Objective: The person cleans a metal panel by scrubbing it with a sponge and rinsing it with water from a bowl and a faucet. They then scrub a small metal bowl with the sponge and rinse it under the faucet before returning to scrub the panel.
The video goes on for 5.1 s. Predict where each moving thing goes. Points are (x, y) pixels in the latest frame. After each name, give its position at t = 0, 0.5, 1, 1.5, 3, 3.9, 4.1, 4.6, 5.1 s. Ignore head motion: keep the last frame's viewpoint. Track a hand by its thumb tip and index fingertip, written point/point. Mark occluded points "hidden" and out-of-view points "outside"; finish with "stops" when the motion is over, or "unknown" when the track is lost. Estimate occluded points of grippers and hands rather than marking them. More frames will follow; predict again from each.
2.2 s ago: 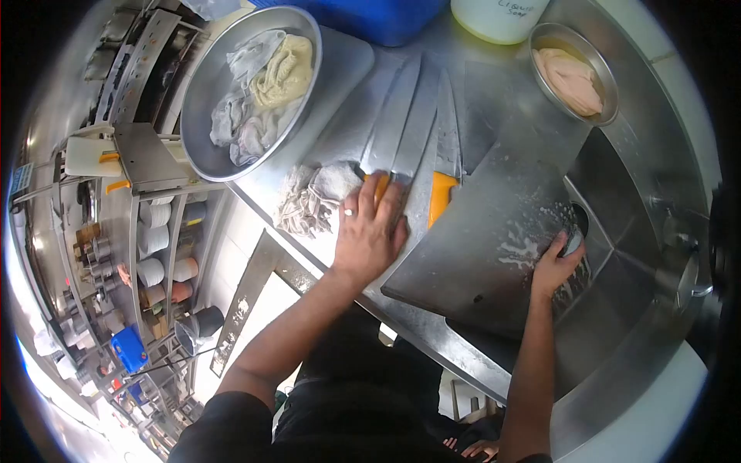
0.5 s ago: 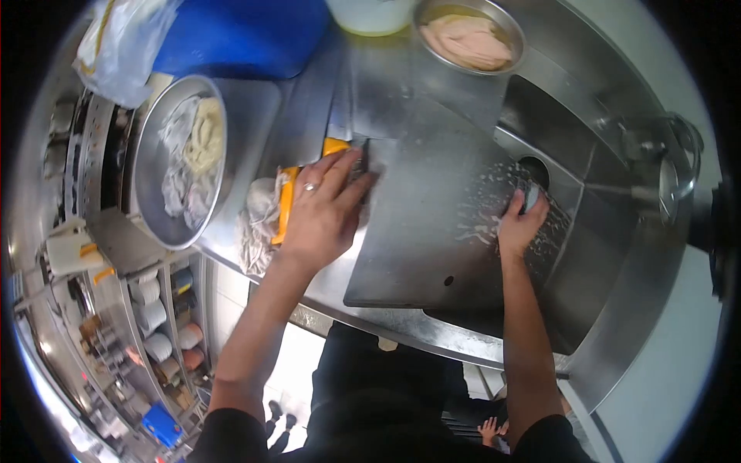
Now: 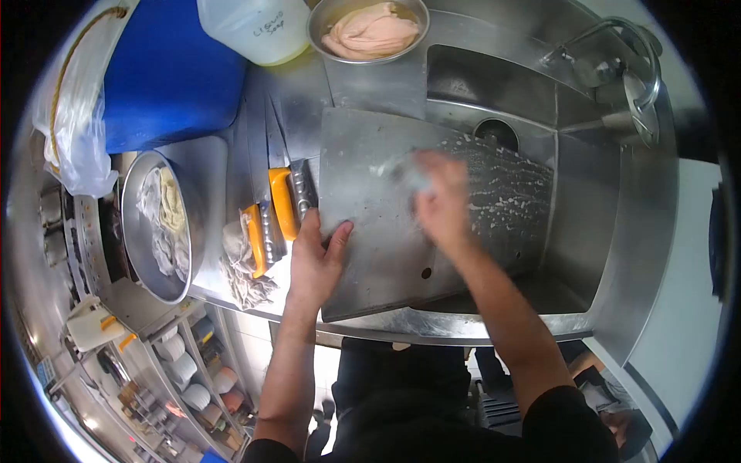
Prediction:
gray sponge: (415, 175) (440, 133) (378, 150) (434, 133) (370, 125) (392, 130) (393, 132) (366, 165) (391, 115)
left hand: (350, 225)/(334, 218) (354, 223)/(336, 213) (351, 214)/(338, 203) (351, 219)/(336, 211) (325, 212)/(330, 195) (349, 221)/(340, 194) stops
right hand: (425, 188)/(421, 159) (431, 154)/(434, 130) (391, 169)/(383, 143) (434, 148)/(437, 130) (387, 145)/(375, 114) (397, 147)/(398, 124) (400, 154)/(394, 130) (385, 180)/(373, 154) (399, 129)/(396, 107)

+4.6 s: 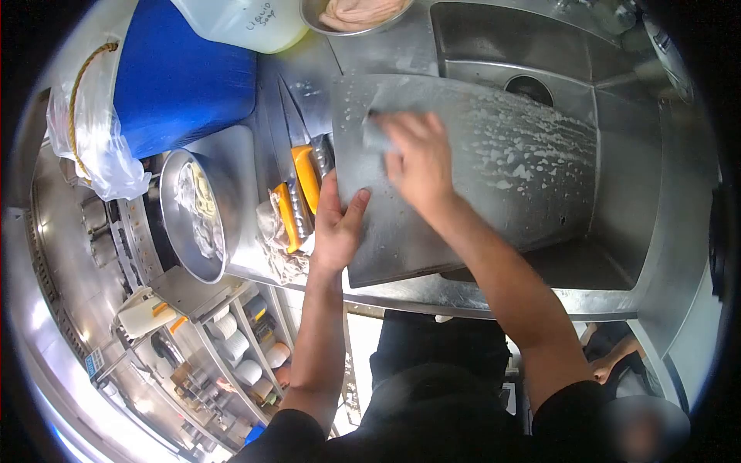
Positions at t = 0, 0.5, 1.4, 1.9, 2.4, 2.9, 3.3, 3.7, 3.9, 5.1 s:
stainless steel panel: (454, 176) (452, 178) (440, 178) (443, 180) (453, 177) (469, 180) (468, 178) (476, 178) (469, 176) (466, 169)
gray sponge: (377, 133) (397, 79) (340, 146) (362, 287) (358, 217) (413, 126) (561, 125) (496, 118) (581, 137) (599, 112)
left hand: (365, 191)/(356, 164) (366, 195)/(356, 166) (297, 186)/(328, 158) (294, 195)/(342, 168) (331, 183)/(345, 173) (387, 199)/(370, 183) (386, 197)/(367, 178) (384, 198)/(369, 180) (381, 197)/(363, 180) (347, 201)/(333, 181)
right hand: (400, 146)/(382, 121) (409, 92)/(401, 71) (362, 153)/(345, 136) (380, 283)/(355, 277) (384, 226)/(367, 200) (421, 153)/(428, 124) (554, 134)/(559, 123) (511, 128)/(516, 109) (580, 145)/(585, 139) (603, 126)/(605, 113)

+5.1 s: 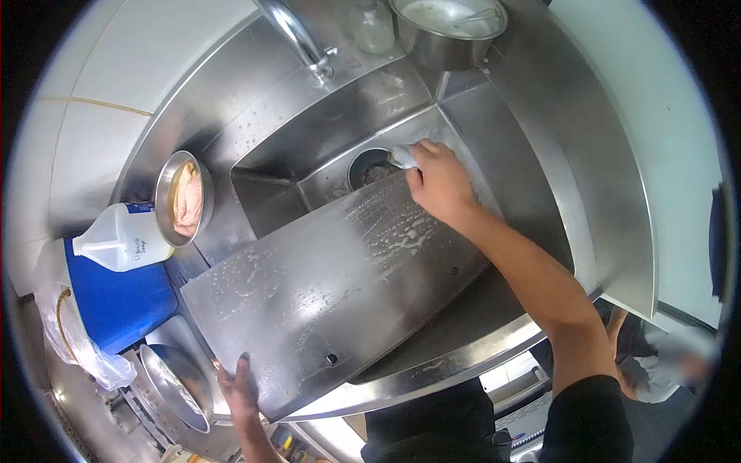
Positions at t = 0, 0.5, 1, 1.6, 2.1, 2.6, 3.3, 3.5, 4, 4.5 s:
stainless steel panel: (330, 287) (333, 285) (332, 291) (328, 301) (319, 306) (311, 309) (317, 311) (316, 308) (317, 306) (314, 313)
gray sponge: (403, 156) (408, 11) (319, 132) (242, 303) (222, 291) (228, 285) (210, 294) (274, 248) (253, 264) (264, 260)
left hand: (243, 360)/(234, 347) (246, 358)/(240, 347) (253, 352)/(247, 340) (224, 322)/(229, 312) (236, 325)/(232, 314) stops
right hand: (414, 167)/(412, 150) (423, 19)/(429, 8) (419, 6)/outside (263, 313)/(241, 294) (247, 296)/(232, 281) (249, 286)/(232, 273) (229, 296)/(213, 285) (287, 257)/(276, 244) (268, 266)/(253, 256) (278, 273)/(263, 257)

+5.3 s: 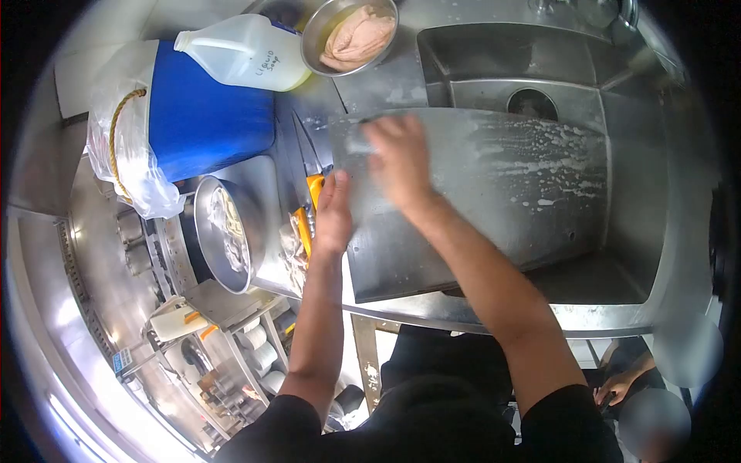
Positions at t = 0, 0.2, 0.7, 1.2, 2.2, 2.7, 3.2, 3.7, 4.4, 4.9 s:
stainless steel panel: (463, 197) (463, 200) (474, 199) (468, 204) (471, 205) (465, 207) (446, 212) (427, 216) (409, 228) (409, 225)
gray sponge: (360, 138) (352, 179) (405, 190) (537, 201) (565, 217) (477, 279) (482, 275) (468, 282) (443, 291) (428, 290)
left hand: (343, 174)/(352, 169) (313, 177)/(333, 165) (365, 178)/(359, 169) (361, 179)/(358, 166) (358, 176)/(356, 167) (358, 168)/(357, 162) (348, 175)/(352, 170) (339, 263)/(362, 250) (331, 265)/(361, 246) (335, 269)/(360, 247)
right hand: (378, 152)/(368, 133) (371, 188)/(362, 177) (412, 218)/(418, 190) (543, 214)/(543, 206) (570, 221)/(567, 212) (496, 280)/(480, 274) (497, 277)/(475, 272) (483, 279)/(462, 272) (455, 288)/(435, 280) (439, 293)/(421, 282)

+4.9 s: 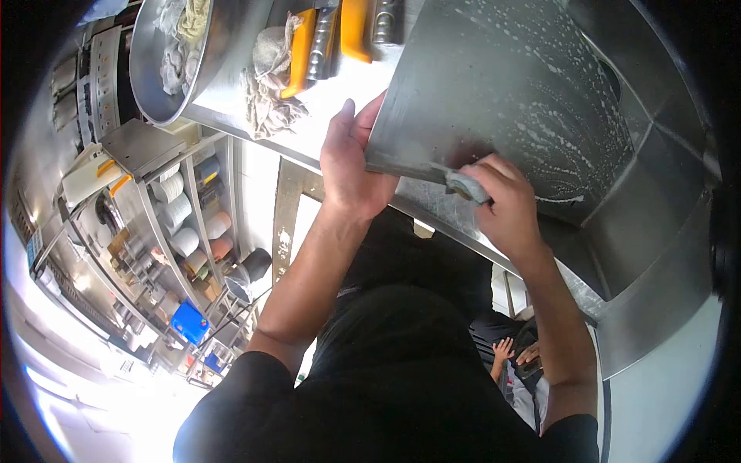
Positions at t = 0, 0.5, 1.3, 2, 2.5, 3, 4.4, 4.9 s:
stainless steel panel: (500, 98) (511, 96) (514, 100) (517, 97) (516, 95) (517, 100) (523, 94) (522, 96)
gray sponge: (467, 186) (460, 182) (417, 170) (514, 116) (483, 129) (422, 162) (446, 173) (472, 176)
left hand: (346, 106)/(402, 89) (347, 94)/(407, 84) (362, 98)/(406, 91) (370, 91)/(409, 90) (375, 88)/(412, 86) stops
right hand: (477, 196)/(465, 172) (476, 189)/(464, 166) (440, 176)/(420, 151) (510, 133)/(512, 101) (490, 145)/(490, 115) (446, 165)/(423, 139) (467, 172)/(451, 155) (488, 177)/(476, 156)

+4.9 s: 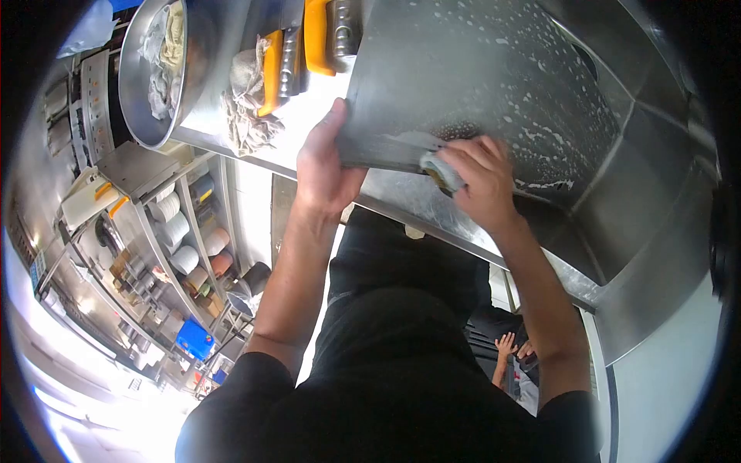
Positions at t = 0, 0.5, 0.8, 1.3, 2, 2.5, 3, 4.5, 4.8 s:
stainless steel panel: (477, 88) (482, 88) (477, 85) (482, 89) (474, 85) (469, 79) (473, 71) (508, 78) (511, 79)
gray sponge: (441, 172) (404, 141) (477, 133) (427, 118) (387, 48) (352, 124) (349, 142) (605, 112) (452, 57)
left hand: (336, 101)/(368, 94) (336, 102)/(370, 92) (335, 101)/(368, 94) (336, 100)/(371, 89) (308, 97)/(374, 86) (276, 106)/(367, 83) (272, 105)/(364, 81) (413, 63)/(394, 57) (409, 64)/(392, 59)
right hand: (458, 172)/(442, 153) (429, 146)/(409, 122) (476, 144)/(473, 118) (442, 132)/(435, 103) (400, 80)/(381, 55) (376, 131)/(355, 110) (376, 140)/(354, 119) (598, 107)/(606, 111) (461, 87)/(468, 64)

